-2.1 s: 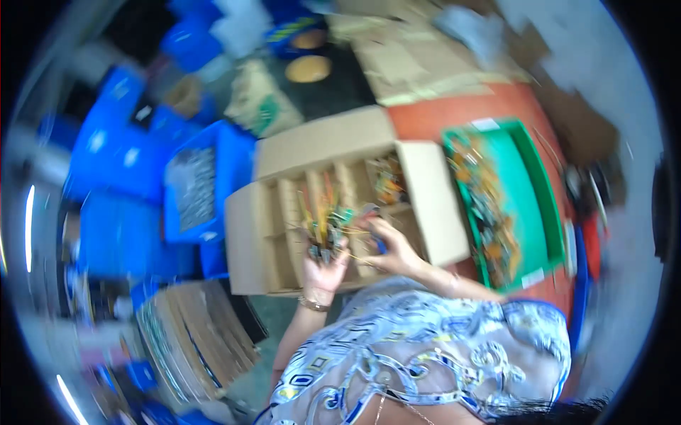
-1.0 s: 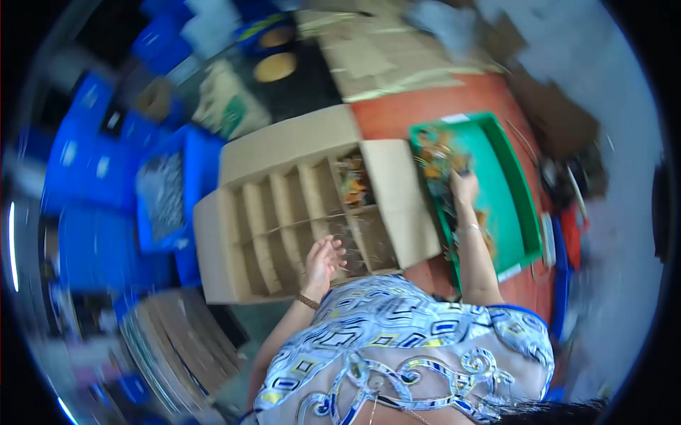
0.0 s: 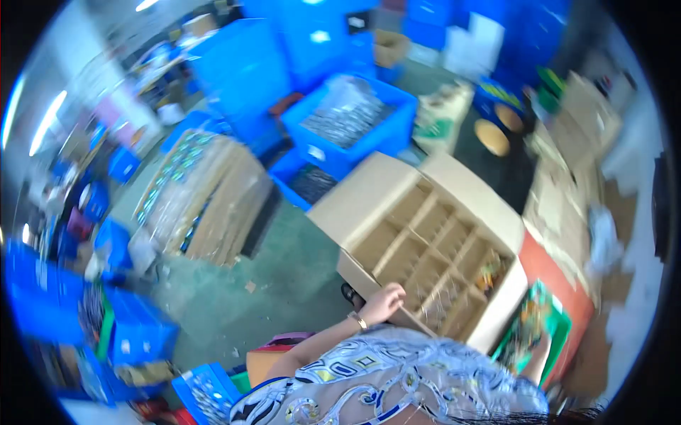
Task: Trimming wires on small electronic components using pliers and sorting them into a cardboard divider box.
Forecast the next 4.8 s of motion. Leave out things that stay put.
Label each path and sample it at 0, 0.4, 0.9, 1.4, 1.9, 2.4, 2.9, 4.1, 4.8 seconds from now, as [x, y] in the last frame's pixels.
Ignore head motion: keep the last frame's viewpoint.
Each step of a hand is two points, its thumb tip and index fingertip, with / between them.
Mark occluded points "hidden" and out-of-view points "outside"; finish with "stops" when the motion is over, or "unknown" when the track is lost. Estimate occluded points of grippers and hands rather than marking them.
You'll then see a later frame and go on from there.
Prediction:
blue-handled pliers: [546, 324] [554, 323] [501, 246] [496, 249] hidden hidden hidden [441, 280] [426, 290]
bunch of wired circuit boards: [488, 276] [488, 276] [488, 276] [488, 276] [490, 272] [492, 268] [493, 264] [429, 283] [415, 289]
right hand: [545, 342]/[536, 343] [568, 320]/[554, 310] [492, 251]/[501, 252] [494, 253]/[499, 255] [478, 235]/[484, 220] [477, 226]/[489, 212] [498, 261]/[518, 250] [438, 290]/[444, 268] [425, 299]/[423, 279]

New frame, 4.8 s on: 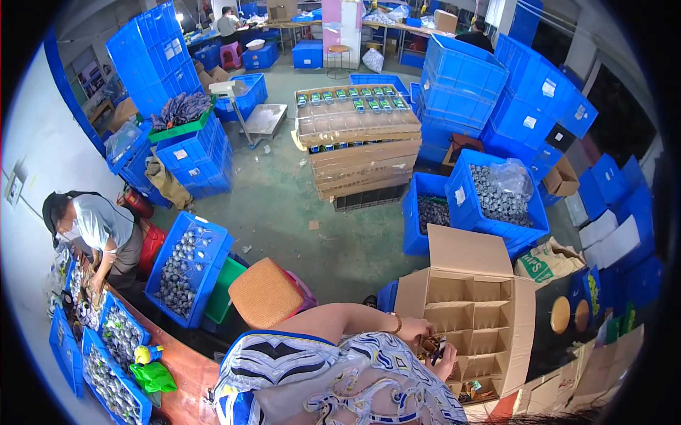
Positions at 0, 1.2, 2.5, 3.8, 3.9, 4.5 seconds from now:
blue-handled pliers: [438, 353] [425, 341] hidden [429, 370] stops
bunch of wired circuit boards: [429, 346] [420, 335] [423, 342] [425, 338] [426, 338] [447, 311]
left hand: [415, 344]/[426, 340] [416, 337]/[426, 334] [417, 349]/[433, 336] [425, 338]/[430, 326] [425, 338]/[430, 327] [451, 295]/[454, 310]
right hand: [431, 358]/[446, 344] [421, 348]/[433, 336] [409, 380]/[416, 373] [420, 370]/[420, 369] stops

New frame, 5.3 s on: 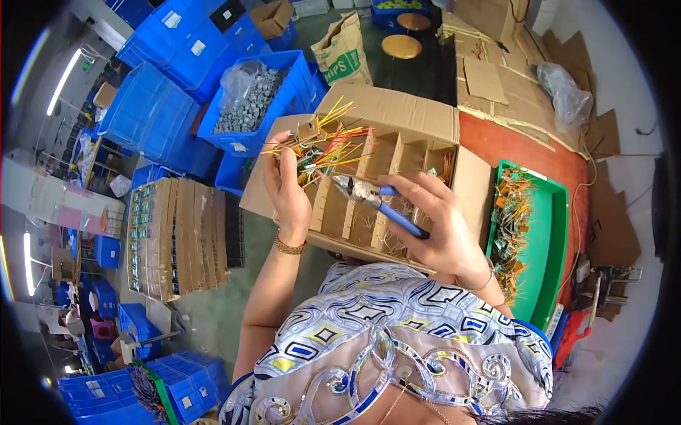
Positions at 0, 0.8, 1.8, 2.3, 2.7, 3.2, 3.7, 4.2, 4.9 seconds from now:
blue-handled pliers: [378, 201] [354, 161] [357, 151] [353, 120] [367, 125] [380, 164] [360, 162] [357, 156] [381, 129]
bunch of wired circuit boards: [317, 149] [321, 145] [328, 152] [346, 178] [346, 186] [327, 151] [333, 140] [329, 134] [318, 137]
left hand: [284, 152]/[290, 134] [292, 147]/[298, 135] [298, 144]/[309, 136] [346, 181]/[336, 152] [345, 190]/[343, 166] [294, 142]/[324, 141] [307, 134]/[312, 132] [309, 134]/[307, 128] [290, 133]/[326, 127]
right hand: [400, 222]/[391, 180] [391, 180]/[377, 140] [395, 165]/[375, 149] [361, 152]/[362, 139] [355, 160]/[361, 148] [379, 184]/[381, 172] [404, 175]/[389, 144] [394, 165]/[390, 139] [365, 144]/[371, 137]

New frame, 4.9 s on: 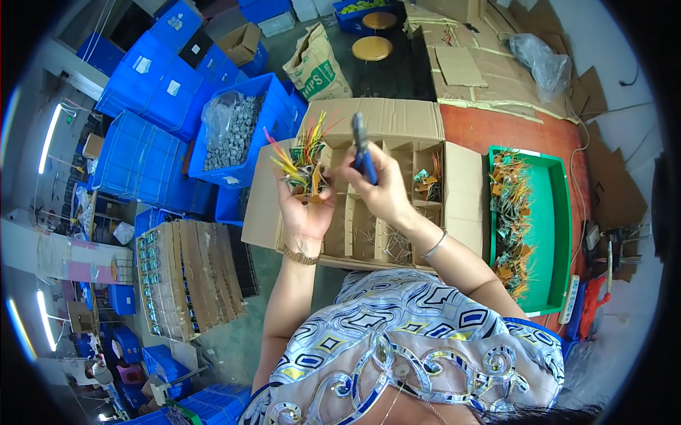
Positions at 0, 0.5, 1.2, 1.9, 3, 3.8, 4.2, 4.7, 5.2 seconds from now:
blue-handled pliers: [362, 151] [322, 172] [403, 160] [469, 194] [526, 143] [431, 153] [432, 152] [451, 148] [430, 157]
bunch of wired circuit boards: [303, 167] [302, 179] [300, 199] [444, 190] [500, 172] hidden hidden hidden hidden
left hand: [276, 168]/[309, 155] [266, 171]/[301, 150] [288, 188]/[313, 180] [433, 181]/[440, 181] [330, 250]/[333, 247] [351, 239]/[353, 236] [349, 235]/[353, 234] [348, 234]/[352, 232] [354, 229]/[354, 225]
right hand: [348, 168]/[353, 161] [330, 183]/[331, 168] [375, 174]/[387, 170] [453, 198]/[454, 183] [515, 151]/[519, 150] [430, 160]/[437, 156] [430, 160]/[437, 158] [443, 146]/[449, 143] [421, 166]/[427, 157]

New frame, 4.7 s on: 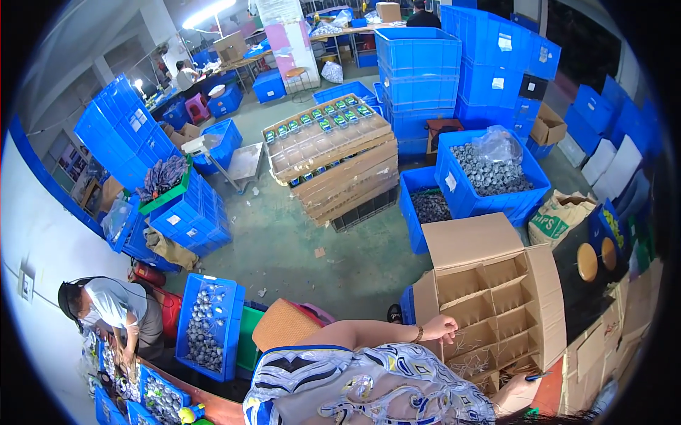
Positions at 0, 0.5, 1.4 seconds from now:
blue-handled pliers: [532, 377] [544, 375] [519, 368]
bunch of wired circuit boards: [514, 375] [514, 375] [468, 311]
left hand: [455, 327]/[456, 329] [471, 336]/[469, 332] [470, 307]/[472, 305]
right hand: [533, 371]/[535, 374] [537, 373]/[543, 372] [514, 374]/[519, 375]

